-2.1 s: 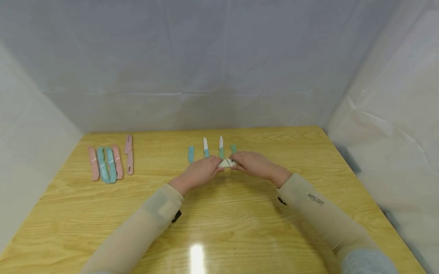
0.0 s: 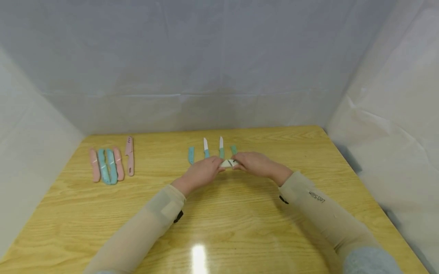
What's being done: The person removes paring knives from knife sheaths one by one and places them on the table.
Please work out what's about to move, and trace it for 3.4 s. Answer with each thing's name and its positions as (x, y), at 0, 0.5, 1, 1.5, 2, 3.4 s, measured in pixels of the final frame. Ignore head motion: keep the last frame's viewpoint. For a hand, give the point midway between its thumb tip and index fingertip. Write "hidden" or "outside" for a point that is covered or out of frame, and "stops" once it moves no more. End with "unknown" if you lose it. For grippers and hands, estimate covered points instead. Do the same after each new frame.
white knife sheath: (248, 162) (248, 161) (248, 162) (248, 163) (254, 162) (258, 162)
right hand: (226, 165) (226, 165) (227, 164) (227, 165) (233, 165) (236, 164)

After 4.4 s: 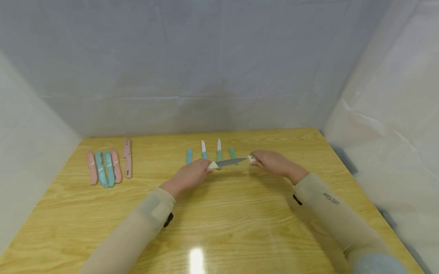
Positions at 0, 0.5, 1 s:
cream-handled knife: (217, 164) (212, 158) (223, 148)
white knife sheath: (264, 160) (270, 156) (270, 151)
left hand: (207, 167) (203, 165) (216, 156)
right hand: (244, 160) (252, 152) (257, 143)

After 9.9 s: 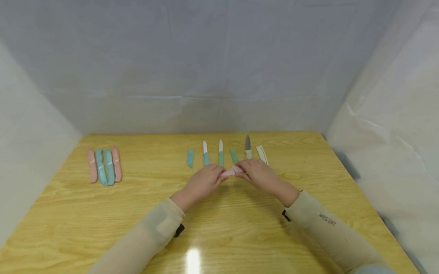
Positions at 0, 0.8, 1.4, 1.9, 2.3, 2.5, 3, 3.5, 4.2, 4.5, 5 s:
pink knife sheath: (245, 168) (246, 170) (246, 169) (247, 168) (248, 168) (249, 168) (250, 168) (256, 167) (258, 167) stops
right hand: (231, 170) (230, 171) (230, 170) (231, 170) (232, 170) (233, 170) (234, 170) (237, 169) (240, 169) stops

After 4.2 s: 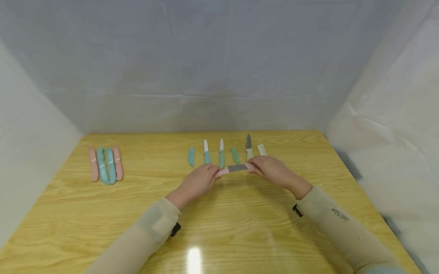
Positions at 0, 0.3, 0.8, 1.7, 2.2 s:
pink-handled knife with gray blade: (229, 169) (230, 169) (230, 169) (227, 170) (207, 165)
pink knife sheath: (259, 165) (260, 165) (262, 165) (264, 166) (269, 163)
left hand: (216, 173) (216, 173) (217, 173) (214, 173) (197, 172)
right hand: (241, 168) (242, 168) (243, 168) (245, 168) (249, 164)

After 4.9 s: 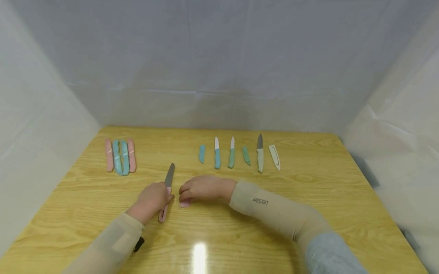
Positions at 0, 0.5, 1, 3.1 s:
salmon-pink sheathed knife: (132, 156) (132, 156) (132, 156) (140, 149)
left hand: (164, 196) (162, 192) (139, 151) (137, 158)

